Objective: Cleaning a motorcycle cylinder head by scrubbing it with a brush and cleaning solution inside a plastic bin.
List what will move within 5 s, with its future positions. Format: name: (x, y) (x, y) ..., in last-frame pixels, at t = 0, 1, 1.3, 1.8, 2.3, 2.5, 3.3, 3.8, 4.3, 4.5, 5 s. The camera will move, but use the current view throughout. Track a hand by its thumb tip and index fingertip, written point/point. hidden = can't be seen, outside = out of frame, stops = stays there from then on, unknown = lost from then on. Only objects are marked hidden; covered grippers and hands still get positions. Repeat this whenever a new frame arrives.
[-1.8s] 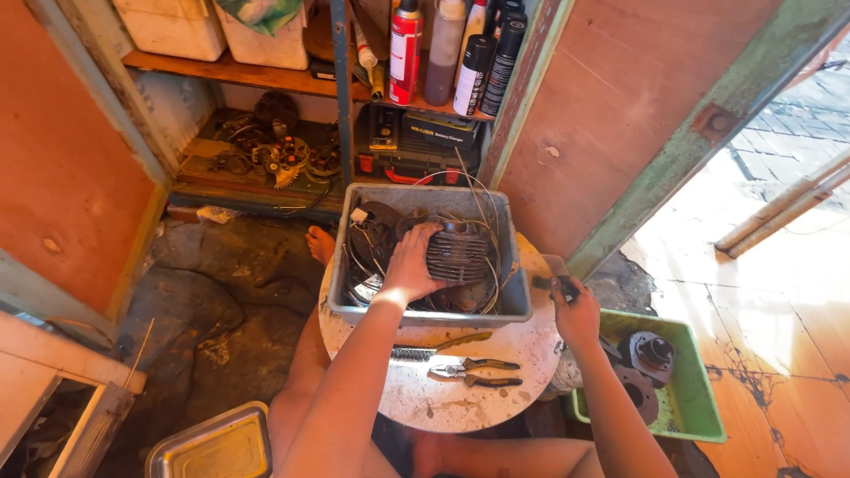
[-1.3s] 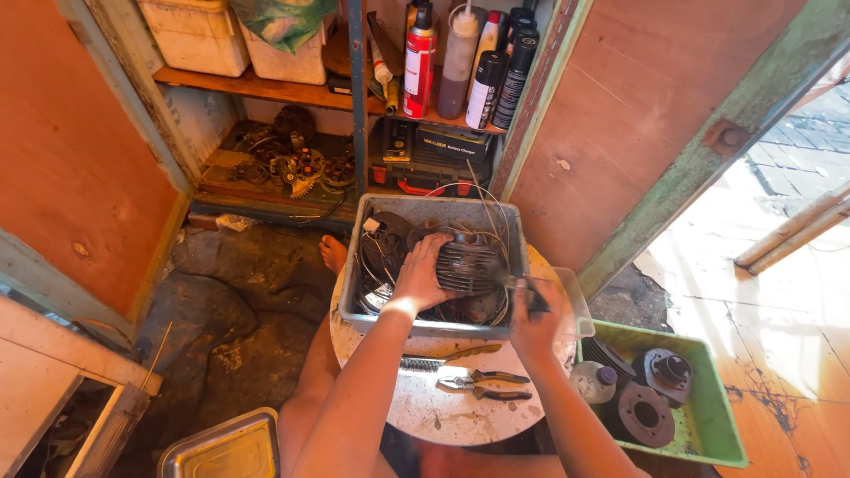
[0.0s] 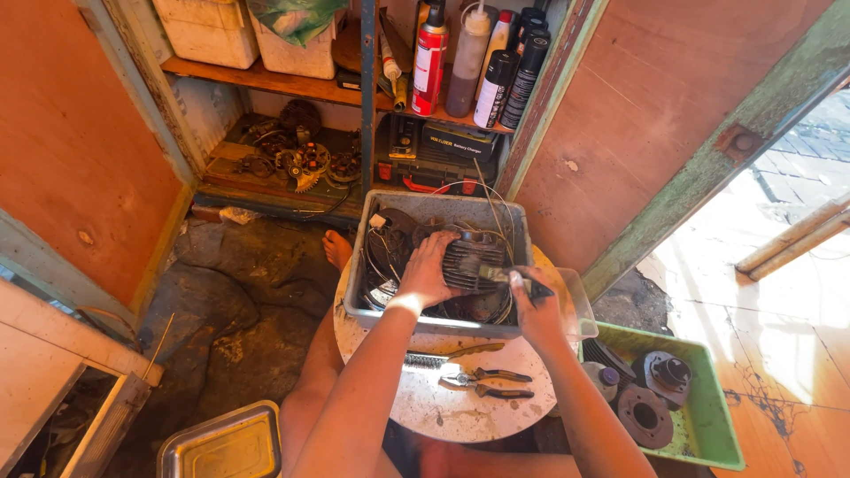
dark finned motorcycle cylinder: (473, 264) (465, 250) (468, 251) (472, 250) (466, 276) (464, 275) (469, 286) stops
black-handled paintbrush: (506, 276) (514, 249) (515, 250) (512, 249) (511, 266) (513, 263) (574, 307) (561, 299) (486, 302) (494, 299) (487, 305)
left hand: (459, 296)/(459, 240) (465, 278)/(438, 230) (468, 278)/(437, 239) (475, 276)/(441, 244) (467, 252)/(435, 252) (461, 247)/(433, 246) (470, 258)/(444, 253) stops
right hand: (518, 276)/(516, 275) (476, 278)/(505, 246) (479, 275)/(510, 244) (487, 270)/(508, 244) (481, 268)/(497, 258) (490, 260)/(505, 250) (568, 303)/(578, 308) (577, 297)/(574, 298) (479, 306)/(483, 301) (486, 303)/(486, 291) (476, 306)/(486, 299)

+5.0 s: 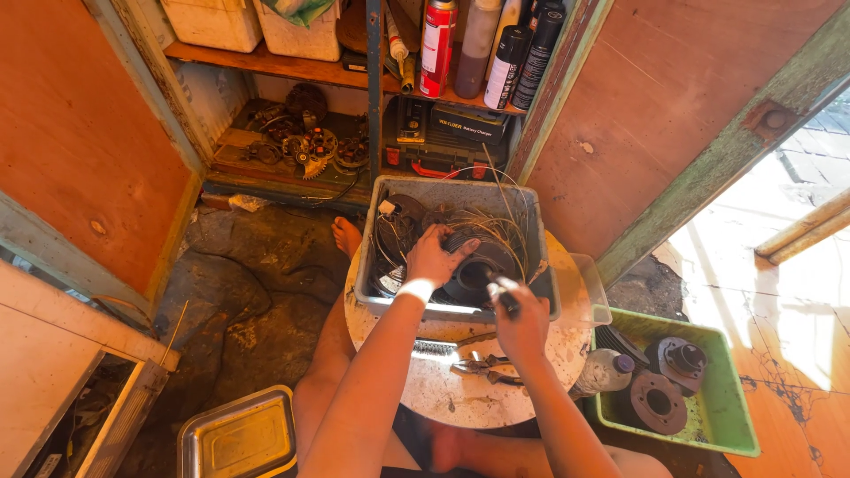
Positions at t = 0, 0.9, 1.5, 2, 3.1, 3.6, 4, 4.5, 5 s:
black-handled paintbrush: (499, 292) (492, 301) (501, 306) (526, 291) (510, 298) (483, 289) (455, 317) (494, 293) (487, 299)
right hand: (488, 293)/(498, 286) (489, 302)/(489, 296) (502, 306)/(499, 304) (526, 297)/(525, 287) (502, 299)/(505, 295) (474, 308)/(477, 293) (451, 332)/(454, 318) (494, 296)/(492, 303) (485, 305)/(485, 298)

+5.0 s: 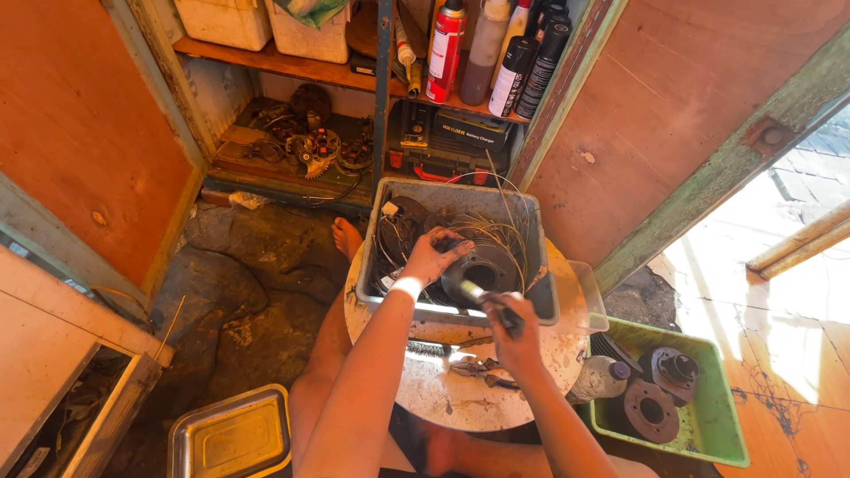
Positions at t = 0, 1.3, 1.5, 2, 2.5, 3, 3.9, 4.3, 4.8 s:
black-handled paintbrush: (487, 300) (519, 280) (531, 291) (507, 314) (485, 299) (482, 309) (495, 293) (526, 293) (597, 303)
left hand: (470, 249)/(463, 243) (471, 250)/(462, 242) (472, 250)/(462, 242) (470, 249)/(461, 242) (471, 250)/(462, 243) (470, 248)/(461, 240) (471, 250)/(463, 241) (471, 246)/(463, 241) (478, 279)/(464, 246)
right hand: (485, 305)/(485, 299) (514, 286)/(520, 282) (525, 288)/(527, 289) (496, 311)/(502, 312) (486, 307)/(485, 300) (479, 311)/(480, 305) (497, 301)/(498, 297) (531, 305)/(529, 296) (595, 304)/(599, 298)

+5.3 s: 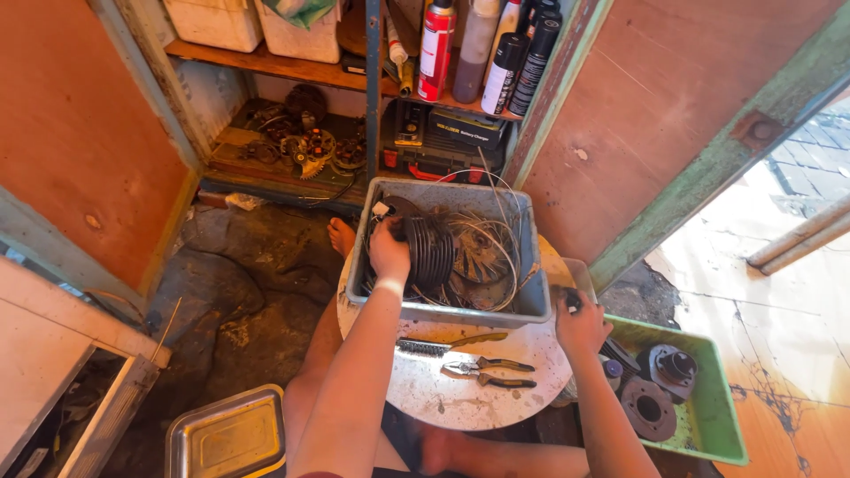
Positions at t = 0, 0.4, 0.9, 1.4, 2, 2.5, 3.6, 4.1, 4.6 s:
dark finned motorcycle cylinder: (424, 251) (429, 251) (433, 252) (431, 249) (432, 250) (430, 249) (430, 252) (435, 259) (463, 275)
black-handled paintbrush: (571, 299) (563, 285) (471, 245) (472, 271) (462, 287) (458, 285) (474, 284) (498, 271) (511, 263)
left hand: (408, 236)/(400, 225) (412, 236)/(404, 225) (413, 234)/(405, 222) (413, 235)/(406, 225) (414, 235)/(406, 227) (409, 236)/(401, 228) (412, 237)/(401, 229) (420, 245)/(420, 225) (453, 274)/(453, 245)
right hand: (561, 294)/(569, 299) (564, 279)/(561, 275) (485, 243)/(489, 242) (482, 268)/(477, 266) (463, 284)/(461, 282) (461, 278)/(454, 281) (472, 278)/(462, 278) (509, 273)/(503, 270) (503, 253)/(496, 246)

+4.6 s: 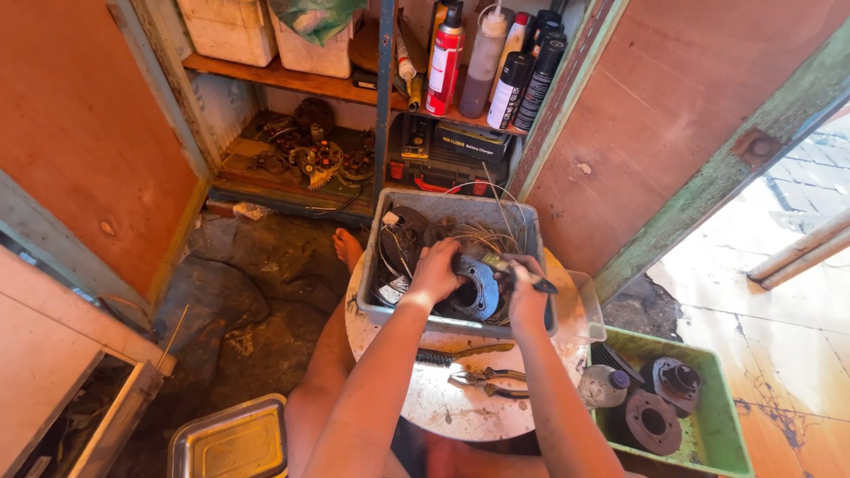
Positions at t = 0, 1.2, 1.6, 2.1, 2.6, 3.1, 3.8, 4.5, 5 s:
dark finned motorcycle cylinder: (470, 284) (457, 274) (457, 271) (458, 273) (458, 272) (455, 270) (459, 268) stops
black-handled paintbrush: (519, 272) (539, 303) (512, 310) (525, 263) (535, 260) (489, 281) (489, 285) (490, 286) (508, 279)
left hand: (460, 283)/(460, 255) (449, 265)/(442, 241) (446, 261)/(442, 240) (443, 258)/(442, 240) (444, 256)/(443, 236) (447, 260)/(444, 240) (458, 301)/(447, 277) (438, 254)/(433, 259) (474, 285)/(456, 273)
right hand: (511, 262)/(504, 256) (542, 299)/(536, 288) (509, 303)/(495, 300) (523, 256)/(509, 252) (539, 251)/(527, 246) (467, 306)/(483, 271) (478, 303)/(496, 274) (472, 297)/(488, 285) (496, 273)/(506, 279)

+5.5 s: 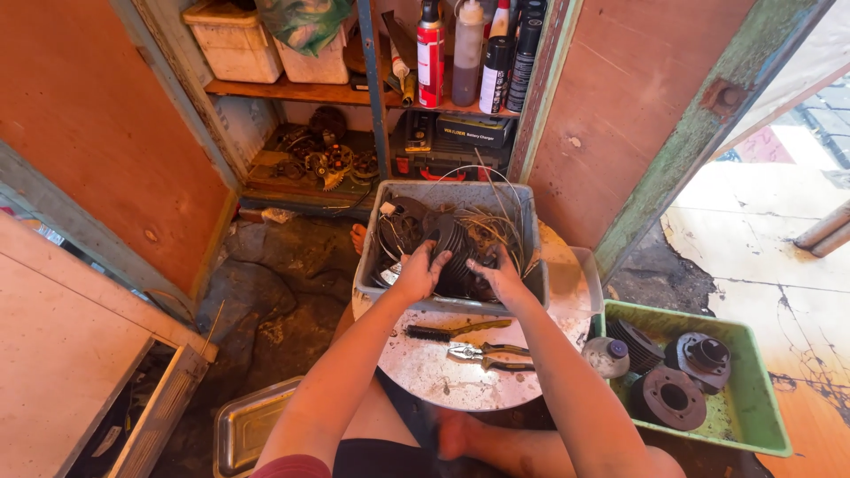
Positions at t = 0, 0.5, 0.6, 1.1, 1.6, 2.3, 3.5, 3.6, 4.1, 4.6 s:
dark finned motorcycle cylinder: (453, 258) (486, 257) (487, 253) (491, 235) (491, 241) (493, 239) (494, 236) (494, 238) (494, 234) (483, 231)
black-handled paintbrush: (489, 264) (525, 247) (525, 246) (524, 250) (564, 267) (531, 253) (509, 287) (514, 271) (504, 279) (529, 250)
left hand: (448, 255)/(437, 251) (481, 227)/(471, 239) (485, 216)/(473, 236) (483, 207)/(483, 205) (489, 212)/(493, 203) (498, 193)/(485, 213) (499, 196)/(491, 210) (500, 196)/(492, 210) (501, 196)/(495, 208) (496, 195)/(476, 209)
right hand: (471, 259)/(487, 256) (508, 228)/(514, 240) (508, 227)/(514, 240) (520, 233)/(518, 238) (565, 259)/(569, 246) (540, 253)/(534, 243) (506, 282)/(497, 287) (504, 266)/(500, 271) (502, 271)/(495, 274) (537, 247)/(528, 244)

